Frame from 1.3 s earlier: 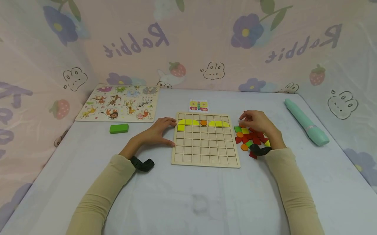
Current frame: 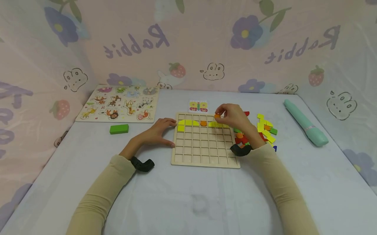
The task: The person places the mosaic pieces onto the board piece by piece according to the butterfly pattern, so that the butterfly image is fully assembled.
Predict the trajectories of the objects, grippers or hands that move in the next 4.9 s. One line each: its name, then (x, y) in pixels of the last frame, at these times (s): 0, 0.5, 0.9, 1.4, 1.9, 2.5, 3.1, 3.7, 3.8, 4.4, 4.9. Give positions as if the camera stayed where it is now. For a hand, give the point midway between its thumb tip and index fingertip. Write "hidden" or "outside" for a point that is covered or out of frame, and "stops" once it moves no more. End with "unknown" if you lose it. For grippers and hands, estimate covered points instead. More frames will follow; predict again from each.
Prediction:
orange round mosaic piece: (217, 117) (190, 125) (188, 128) stops
yellow square mosaic piece: (260, 116) (260, 116) (260, 116) (260, 116) hidden hidden (256, 115) (233, 113) (225, 115) (197, 127) (196, 128)
right hand: (218, 117) (190, 126) (188, 129) (191, 125) (238, 111) (260, 113) (258, 116) (235, 113) (226, 116) (198, 129) (197, 130)

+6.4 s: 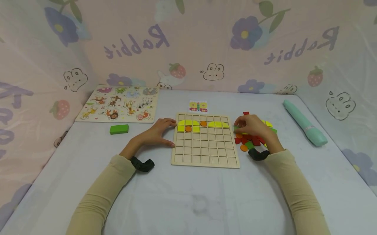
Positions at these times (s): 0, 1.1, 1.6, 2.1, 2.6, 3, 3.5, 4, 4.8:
green square mosaic piece: (237, 129) (215, 125) (205, 129) stops
yellow square mosaic piece: (261, 122) (261, 122) (261, 122) (261, 122) (261, 122) (261, 122) (262, 122) (257, 117) (213, 129)
right hand: (237, 129) (217, 126) (205, 129) (204, 130) (218, 121) (255, 117) (264, 122) (259, 118) (215, 130)

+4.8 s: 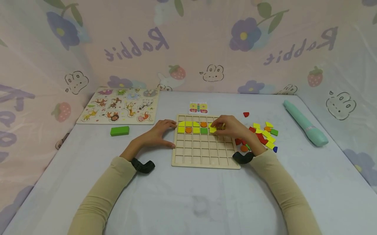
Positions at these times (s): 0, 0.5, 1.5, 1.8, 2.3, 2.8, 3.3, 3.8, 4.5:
orange round mosaic piece: (239, 137) (239, 137) (239, 137) (239, 137) (239, 137) (239, 136) (242, 133) (226, 131) (221, 130)
right hand: (215, 131) (214, 132) (238, 124) (254, 127) (253, 133) (240, 136) (242, 134) (227, 132) (222, 131)

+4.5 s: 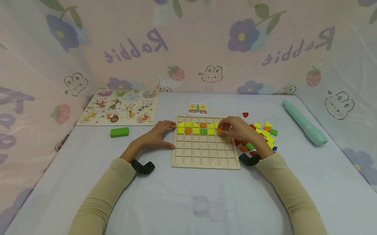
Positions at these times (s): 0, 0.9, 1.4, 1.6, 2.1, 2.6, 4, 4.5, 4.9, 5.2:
yellow square mosaic piece: (266, 134) (266, 134) (266, 133) (266, 133) (266, 133) (265, 128) (227, 131) stops
right hand: (221, 132) (219, 132) (242, 124) (255, 128) (268, 135) (267, 131) (229, 132) (228, 133) (227, 132) (230, 130)

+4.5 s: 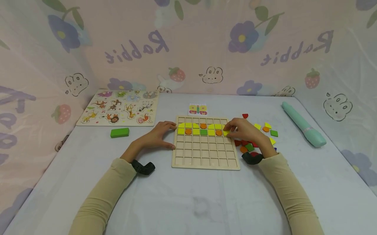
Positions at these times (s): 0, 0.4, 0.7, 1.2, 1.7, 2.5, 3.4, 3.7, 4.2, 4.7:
yellow quarter-circle mosaic piece: (267, 125) (267, 125) (267, 125) (267, 125) (268, 124) (268, 124) (186, 134) (182, 136) stops
right hand: (228, 133) (227, 133) (230, 131) (268, 118) (268, 124) (270, 124) (187, 134) (182, 137) (180, 138) (183, 136)

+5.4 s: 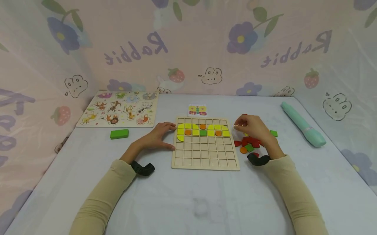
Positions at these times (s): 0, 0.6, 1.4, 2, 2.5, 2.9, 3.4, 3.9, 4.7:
yellow square mosaic piece: (246, 132) (246, 132) (238, 127) (196, 132) (188, 138) stops
right hand: (237, 127) (248, 133) (240, 130) (197, 134) (189, 140) (188, 139) (214, 127) (254, 124) (261, 127)

